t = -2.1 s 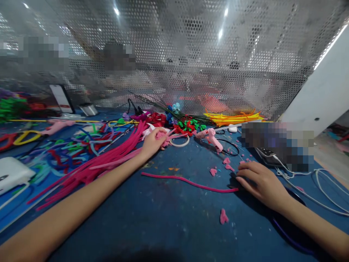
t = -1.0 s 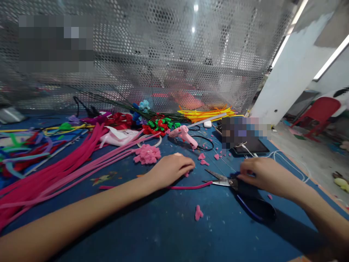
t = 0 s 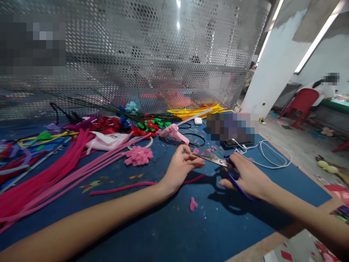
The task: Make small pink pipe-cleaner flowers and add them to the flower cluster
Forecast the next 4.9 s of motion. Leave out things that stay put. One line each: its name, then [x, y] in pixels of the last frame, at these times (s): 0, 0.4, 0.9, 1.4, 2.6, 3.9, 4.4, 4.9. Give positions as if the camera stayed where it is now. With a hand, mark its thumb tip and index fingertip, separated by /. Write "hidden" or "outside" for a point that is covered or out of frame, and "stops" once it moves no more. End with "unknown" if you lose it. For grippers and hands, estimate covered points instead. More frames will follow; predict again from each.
blue-handled scissors: [229, 167] [223, 166] [247, 154] [245, 164] stops
pink glue gun: [173, 132] [173, 132] [173, 132] [173, 132] [207, 126] [212, 162] [209, 165] [207, 165]
pink pipe-cleaner petal: [180, 168] [180, 168] [180, 168] [180, 168] [179, 168] [170, 160] [172, 160] [173, 161]
pink pipe-cleaner petal: [188, 152] [185, 151] [196, 151] [193, 164] stops
pink pipe-cleaner petal: [196, 151] [196, 151] [195, 151] [195, 150] hidden hidden [158, 152] [158, 152]
left hand: [203, 159]/[189, 154] [203, 159]/[188, 151] [197, 153]/[194, 151] [199, 152]/[199, 152] [180, 171]/[183, 164] [173, 158]/[175, 157] [175, 160]/[175, 161] [175, 161]/[167, 157]
right hand: [220, 180]/[231, 170] [213, 181]/[225, 170] [235, 156]/[248, 163] [231, 156]/[231, 151] [198, 134]/[202, 138] [204, 167]/[201, 164] [202, 170]/[201, 168] [202, 170]/[198, 167]

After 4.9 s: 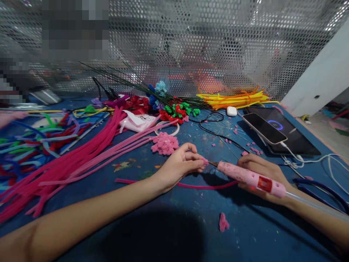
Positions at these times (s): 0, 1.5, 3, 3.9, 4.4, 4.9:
pink glue gun: [251, 178] [249, 179] [248, 179] [223, 127] [209, 128] [209, 128]
pink pipe-cleaner petal: [205, 162] [205, 163] [205, 162] [208, 181] [207, 177] [215, 172]
left hand: [207, 163]/[196, 153] [205, 162]/[191, 152] [206, 162]/[188, 154] [207, 179]/[188, 176] [208, 176]/[194, 171] [214, 172]/[203, 166]
right hand: [240, 182]/[234, 176] [240, 181]/[242, 179] [241, 181]/[239, 178] [215, 136]/[214, 135] [221, 144]/[225, 142] [230, 167]/[225, 169]

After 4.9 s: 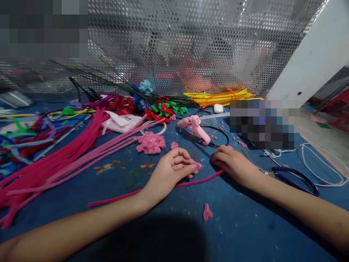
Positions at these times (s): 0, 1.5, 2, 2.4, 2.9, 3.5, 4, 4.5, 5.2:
pink glue gun: [194, 124] [194, 124] [194, 124] [194, 124] [194, 124] [194, 124] [215, 134] [218, 158] [216, 160]
pink pipe-cleaner petal: [197, 166] [202, 180] [202, 181] [202, 182] [202, 182] [185, 169] [174, 161] [176, 163] [177, 165]
pink pipe-cleaner petal: hidden [211, 177] [209, 180] [208, 182] [208, 182] [191, 170] [182, 165] [183, 166] [184, 168]
left hand: [197, 166]/[187, 161] [203, 183]/[197, 184] [203, 182]/[198, 182] [203, 183]/[198, 182] [203, 184]/[200, 183] [182, 166]/[182, 165] [173, 161]/[166, 153] [174, 162]/[167, 156] [174, 163]/[166, 158]
right hand: [214, 161]/[211, 164] [214, 176]/[211, 178] [213, 180]/[212, 180] [212, 182]/[211, 182] [211, 183]/[211, 184] [203, 144]/[206, 131] [209, 146]/[210, 149] [214, 169]/[208, 164] [211, 173]/[213, 173]

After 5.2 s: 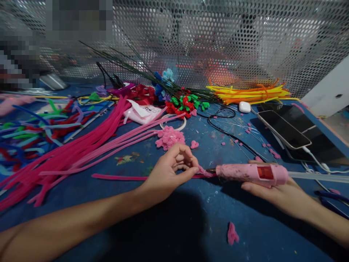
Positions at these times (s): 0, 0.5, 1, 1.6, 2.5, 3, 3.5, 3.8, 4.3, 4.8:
pink glue gun: [251, 173] [250, 160] [218, 123] [223, 127] [223, 127] [223, 127] [223, 127] [223, 127] [223, 127] [249, 141]
pink pipe-cleaner petal: [201, 170] [204, 176] [210, 197] [215, 197] [215, 202] [213, 198] [213, 196] [213, 196] [207, 181] [192, 159]
pink pipe-cleaner petal: [208, 175] [212, 180] [218, 202] [225, 203] [225, 209] [223, 205] [222, 203] [222, 204] [217, 185] [202, 156]
pink pipe-cleaner petal: [257, 159] hidden hidden hidden [222, 184] [221, 191] [219, 191] [218, 191] [211, 171] [195, 149]
left hand: [197, 168]/[190, 161] [198, 173]/[189, 165] [202, 194]/[198, 193] [207, 191]/[194, 188] [208, 196]/[196, 194] [208, 193]/[196, 191] [206, 191]/[194, 188] [207, 191]/[194, 187] [204, 178]/[189, 174] [193, 160]/[177, 156]
right hand: [242, 187]/[240, 185] [239, 170]/[226, 158] [208, 130]/[209, 131] [263, 162]/[253, 159] [225, 185]/[219, 180] [226, 192]/[225, 192] [227, 192]/[224, 195] [227, 193]/[224, 197] [237, 145]/[242, 133] [234, 148]/[227, 142]

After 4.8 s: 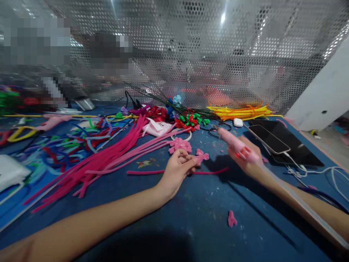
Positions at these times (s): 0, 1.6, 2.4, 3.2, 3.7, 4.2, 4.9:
pink glue gun: [238, 145] [227, 130] [217, 133] stops
pink pipe-cleaner petal: [198, 159] [207, 172] [210, 178] [213, 182] [215, 185] [214, 183] [215, 206]
pink pipe-cleaner petal: [206, 156] [214, 169] [218, 176] [222, 180] [224, 184] [223, 182] [223, 202]
pink pipe-cleaner petal: [200, 153] [208, 165] [211, 172] [213, 175] [216, 179] [215, 177] [216, 198]
pink pipe-cleaner petal: [232, 219] [232, 219] [231, 219] [233, 207] [234, 194] [241, 189] [242, 186]
left hand: [199, 159]/[187, 157] [206, 169]/[192, 163] [209, 176]/[196, 171] [212, 179]/[198, 174] [214, 182]/[200, 176] [214, 182]/[199, 176] [218, 203]/[214, 202]
right hand: [228, 152]/[223, 147] [220, 135]/[222, 142] [236, 225]/[229, 218] [237, 208]/[227, 205] [235, 197]/[241, 197] [242, 188]/[244, 189] [243, 188]/[243, 187]

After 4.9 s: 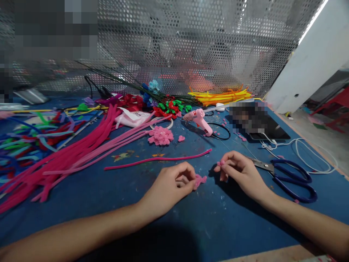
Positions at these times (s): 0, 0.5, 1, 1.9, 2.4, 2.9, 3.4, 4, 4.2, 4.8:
pink pipe-cleaner petal: [196, 184] [197, 183] [198, 180] [191, 164] [190, 163] [190, 163] [190, 159] [193, 175] stops
pink pipe-cleaner petal: [203, 180] [203, 180] [203, 175] [193, 167] [192, 168] [190, 167] [191, 166] [199, 181] stops
pink pipe-cleaner petal: [198, 178] [197, 178] [196, 174] hidden hidden hidden [196, 163] [195, 169] stops
pink pipe-cleaner petal: [221, 164] [220, 163] [222, 160] [197, 154] [196, 159] [195, 160] [195, 156] [200, 173] stops
left hand: [199, 182]/[196, 181] [188, 187]/[202, 190] [190, 189]/[196, 185] [188, 162]/[188, 164] [188, 162]/[188, 164] [188, 161]/[188, 163] [188, 159]/[186, 161] [187, 171]/[186, 176] [186, 178]/[190, 174] [189, 183]/[192, 177]
right hand: [221, 164]/[222, 164] [220, 163]/[221, 165] [222, 163]/[222, 162] [198, 155]/[200, 157] [197, 158]/[199, 160] [197, 160]/[197, 162] [199, 164]/[197, 163] [205, 173]/[206, 176] [211, 173]/[202, 166] [206, 176]/[201, 173]

